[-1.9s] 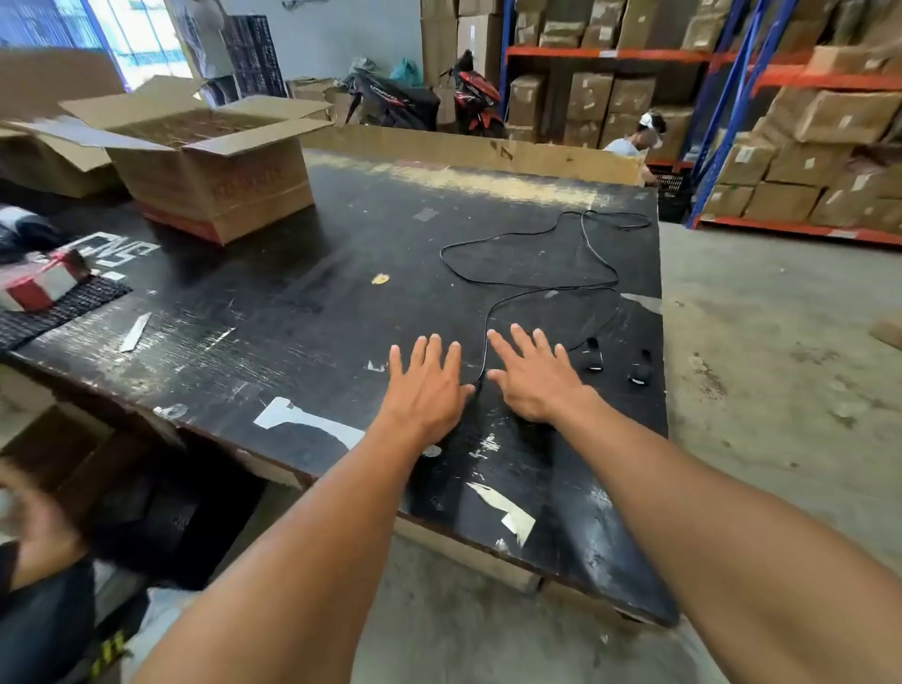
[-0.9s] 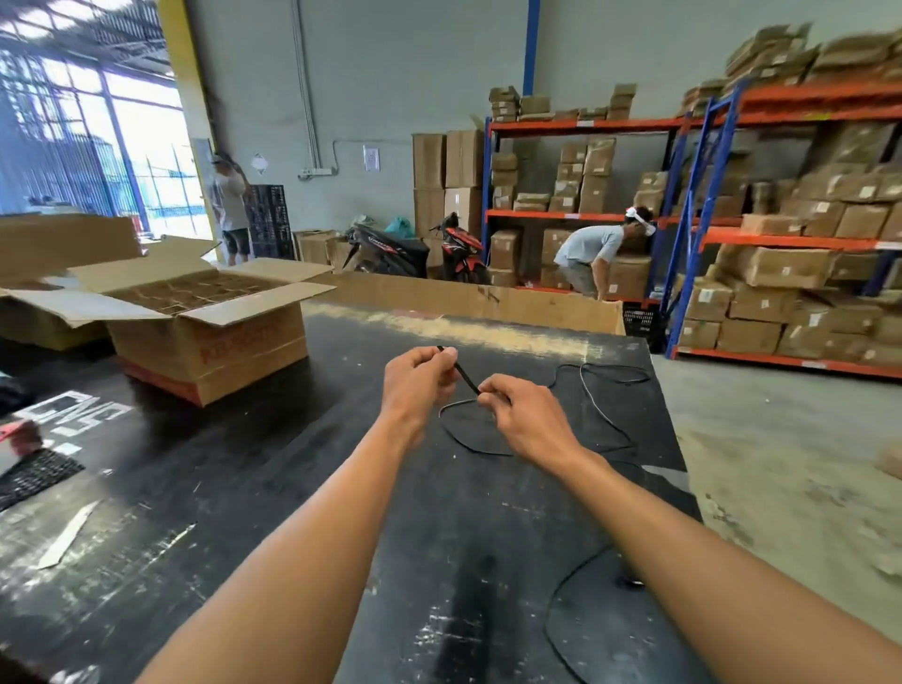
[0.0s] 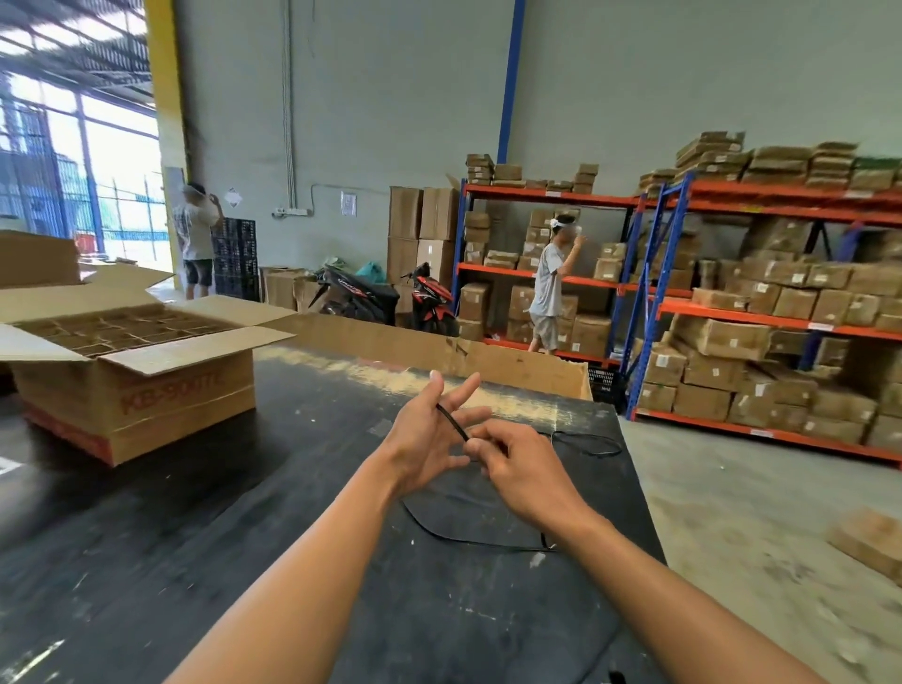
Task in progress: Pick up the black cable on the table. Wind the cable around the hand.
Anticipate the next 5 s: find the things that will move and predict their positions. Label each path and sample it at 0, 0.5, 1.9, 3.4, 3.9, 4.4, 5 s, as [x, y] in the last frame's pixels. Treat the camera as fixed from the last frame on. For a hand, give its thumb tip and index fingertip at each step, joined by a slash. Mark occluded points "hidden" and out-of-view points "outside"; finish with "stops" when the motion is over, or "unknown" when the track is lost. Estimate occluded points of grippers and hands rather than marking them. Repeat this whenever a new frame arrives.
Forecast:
black cable: [486, 522] [473, 508] [451, 456] [453, 465] [434, 418] [430, 423] [433, 463]
left hand: [438, 370]/[482, 377] [399, 349]/[445, 349] [405, 365]/[434, 392] [439, 381]/[482, 397] [392, 333]/[431, 341] [404, 332]/[463, 341] [412, 377]/[457, 395]
right hand: [470, 438]/[464, 454] [467, 441]/[457, 461] [449, 372]/[452, 380] [480, 361]/[479, 369] [447, 452]/[448, 474] [467, 445]/[457, 457] [467, 372]/[467, 384]

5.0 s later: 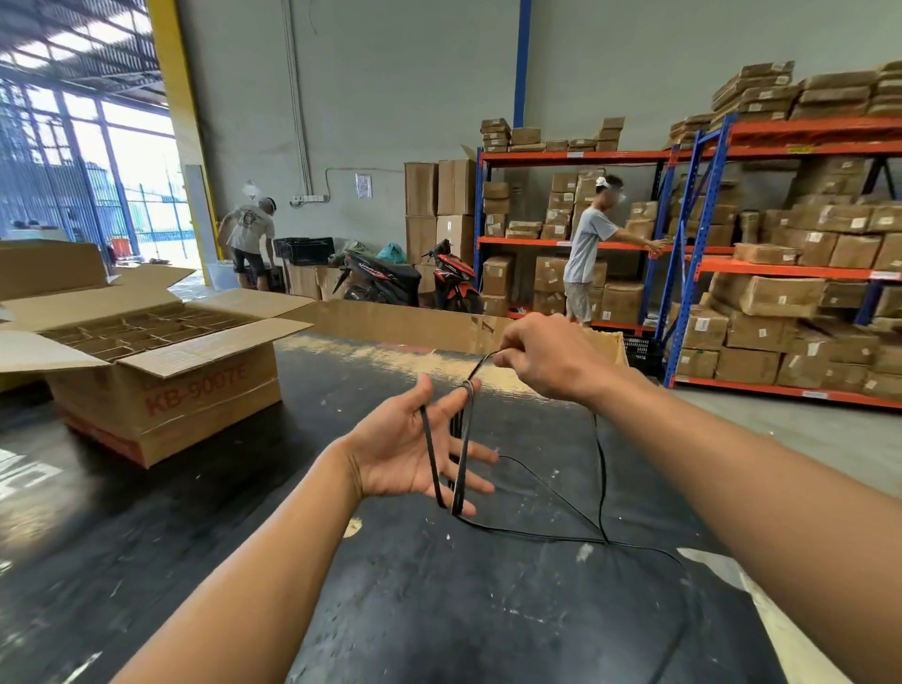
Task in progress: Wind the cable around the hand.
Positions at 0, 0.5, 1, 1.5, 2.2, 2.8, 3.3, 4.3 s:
black cable: [464, 458] [436, 412] [446, 410] [467, 470] [430, 407] [437, 395] [474, 470] [440, 380]
left hand: [434, 367]/[485, 383] [380, 322]/[425, 330] [390, 312]/[454, 316] [438, 375]/[500, 396] [382, 335]/[436, 344] [383, 313]/[454, 319] [448, 370]/[511, 399] [385, 306]/[447, 313]
right hand: [496, 356]/[497, 370] [458, 442]/[467, 471] [432, 486]/[440, 499] [487, 358]/[487, 363] [446, 429]/[448, 450] [451, 479]/[451, 492] [500, 351]/[493, 358] [446, 517]/[448, 540]

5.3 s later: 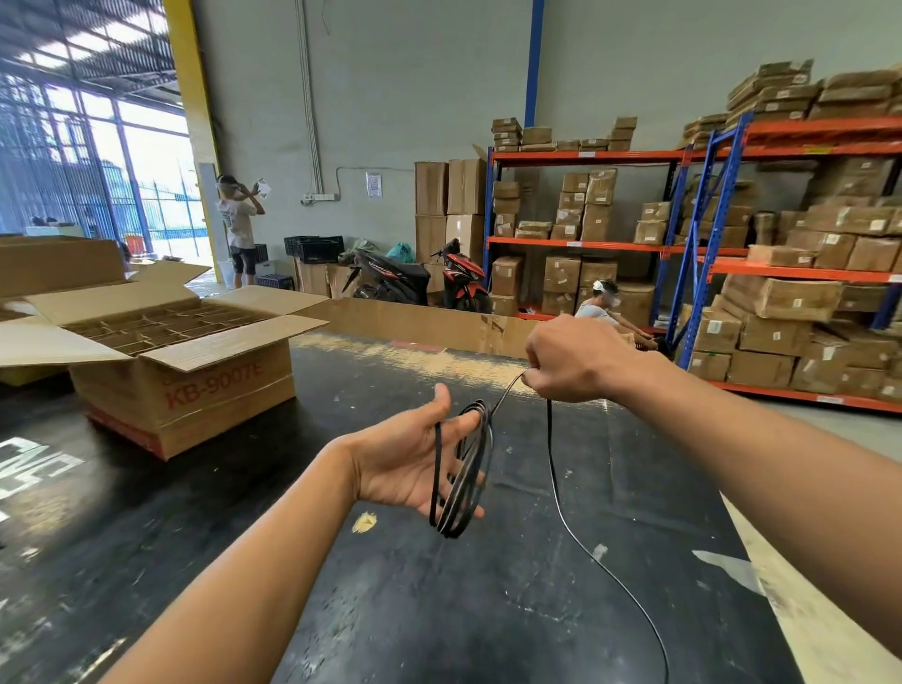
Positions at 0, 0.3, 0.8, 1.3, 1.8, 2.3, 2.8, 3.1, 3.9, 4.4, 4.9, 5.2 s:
black cable: [468, 470] [463, 463] [460, 416] [458, 371] [456, 398] [478, 463] [458, 409] [438, 374] [484, 419] [493, 445] [501, 395] [504, 386]
left hand: [455, 383]/[511, 417] [443, 372]/[506, 400] [425, 347]/[475, 364] [407, 309]/[459, 323] [416, 320]/[490, 335] [468, 376]/[526, 404] [426, 344]/[475, 359] [395, 313]/[451, 327] [460, 326]/[540, 356] [480, 362]/[540, 398] [458, 325]/[521, 349] [462, 317]/[518, 334]
right hand: [530, 371]/[548, 378] [529, 362]/[545, 361] [503, 376]/[527, 385] [458, 444]/[478, 479] [475, 472]/[479, 495] [513, 367]/[510, 374] [494, 344]/[503, 354] [466, 427]/[471, 443] [521, 422]/[515, 425] [532, 334]/[532, 332] [514, 362]/[511, 367] [518, 368]/[505, 362]

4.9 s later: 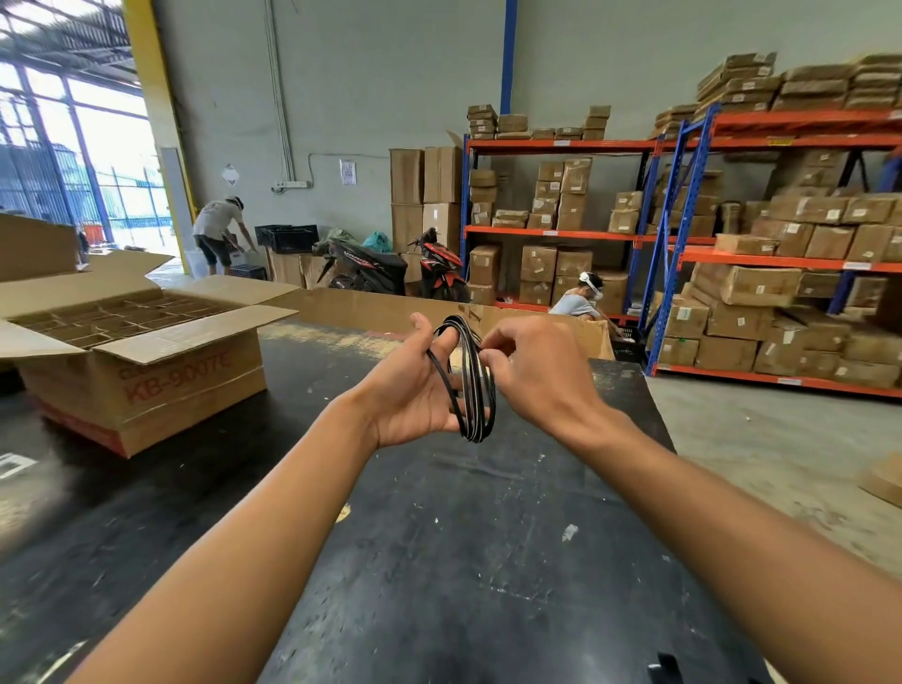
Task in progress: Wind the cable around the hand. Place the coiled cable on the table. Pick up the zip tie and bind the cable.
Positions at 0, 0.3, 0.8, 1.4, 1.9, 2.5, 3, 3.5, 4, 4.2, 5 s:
black cable: [471, 381] [474, 371] [481, 358] [482, 358] [510, 391] [559, 434] [590, 427] [604, 466] [629, 567] [631, 581] [588, 551]
black strap tie: [665, 668] [665, 668] [665, 668] [665, 668] [665, 668] [665, 668] [665, 668] [665, 668] [665, 668] [665, 668] [689, 597]
left hand: [427, 312]/[491, 335] [430, 303]/[488, 320] [441, 299]/[489, 314] [451, 296]/[486, 343] [478, 332]/[494, 366] [546, 380]/[532, 414] [563, 372]/[561, 400] [579, 409]/[584, 424] [607, 509]/[621, 526] [608, 516]/[618, 548] [550, 492]/[548, 525]
right hand: [482, 348]/[480, 353] [487, 353]/[473, 347] [461, 366]/[479, 348] [486, 361]/[485, 352] [516, 369]/[517, 365] [576, 406]/[570, 400] [615, 401]/[600, 362] [630, 424]/[620, 419] [653, 520]/[647, 520] [660, 556]/[647, 542] [685, 625]/[693, 633]

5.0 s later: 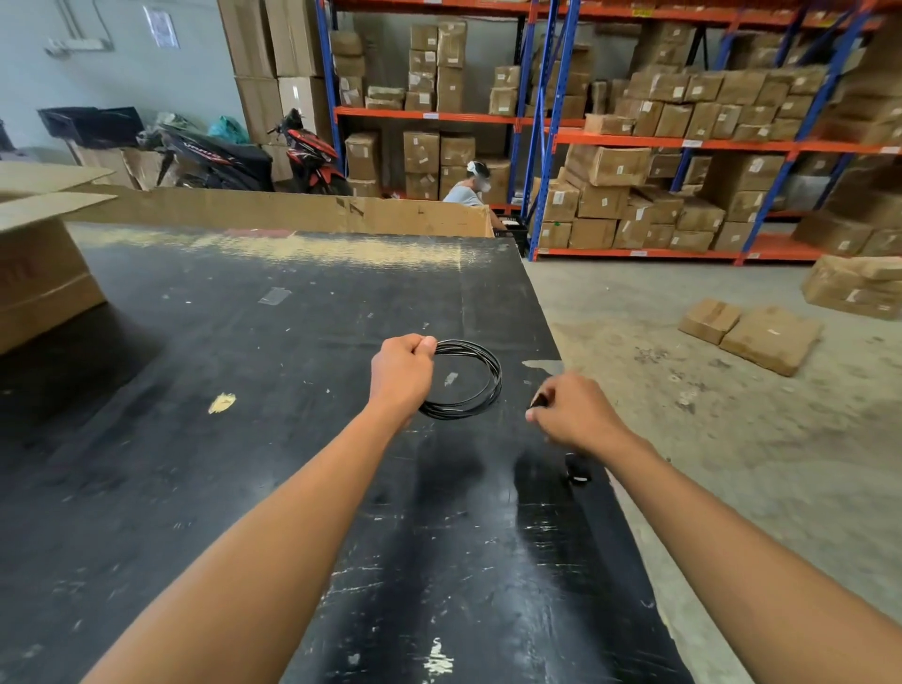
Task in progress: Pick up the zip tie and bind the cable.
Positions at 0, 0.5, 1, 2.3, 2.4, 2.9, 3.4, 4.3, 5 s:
black cable: [459, 379] [462, 362] [463, 361] [476, 364] [478, 366] [477, 366] [476, 367] [480, 365] [476, 343]
black strap tie: [540, 401] [484, 352] [485, 340] [491, 320] [489, 322] [483, 322] [482, 324] [492, 319] [484, 296]
left hand: [425, 338]/[424, 365] [439, 316]/[436, 345] [442, 317]/[451, 325] [459, 320]/[464, 326] [457, 317]/[463, 326] [456, 322]/[473, 330] [463, 322]/[477, 331] [459, 323]/[472, 328] [444, 299]/[456, 304]
right hand: [533, 415]/[539, 420] [475, 356]/[468, 353] [478, 340]/[482, 342] [481, 321]/[476, 323] [482, 322]/[474, 319] [478, 320]/[476, 316] [482, 321]/[480, 325] [482, 316]/[490, 334] [485, 286]/[485, 322]

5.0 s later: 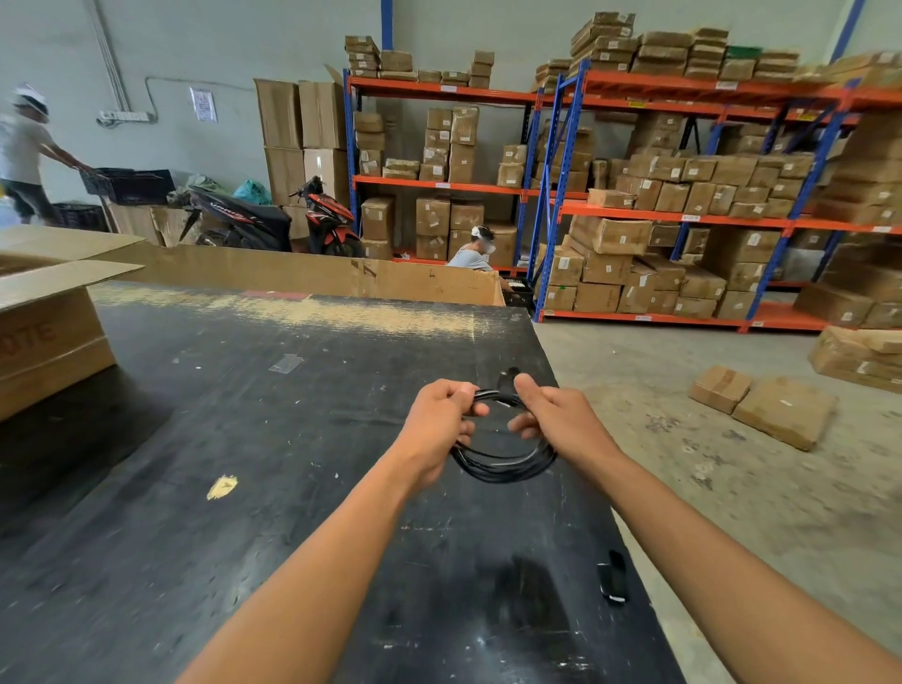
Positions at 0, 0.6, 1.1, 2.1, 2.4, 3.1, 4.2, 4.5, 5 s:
black cable: [502, 437] [497, 415] [498, 441] [529, 471] [521, 476] [506, 470] [510, 469] [508, 474] [511, 483]
black strap tie: [509, 384] [498, 372] [498, 470] [525, 515] [520, 521] [509, 515] [505, 517] [491, 523] [497, 530]
black strap tie: [613, 578] [613, 578] [613, 578] [613, 578] [613, 578] [546, 449] [528, 432] [519, 425] [526, 432]
left hand: [468, 388]/[480, 394] [473, 392]/[478, 383] [488, 416]/[480, 443] [512, 420]/[510, 440] [499, 433]/[497, 443] [477, 435]/[473, 435] [496, 407]/[496, 428] [501, 418]/[507, 430] [508, 424]/[514, 448]
right hand: [512, 378]/[510, 413] [522, 416]/[521, 414] [525, 395]/[512, 424] [576, 445]/[581, 486] [609, 609]/[605, 569] [541, 462]/[527, 467] [524, 435]/[516, 430] [528, 432]/[517, 433] [533, 436]/[527, 437]

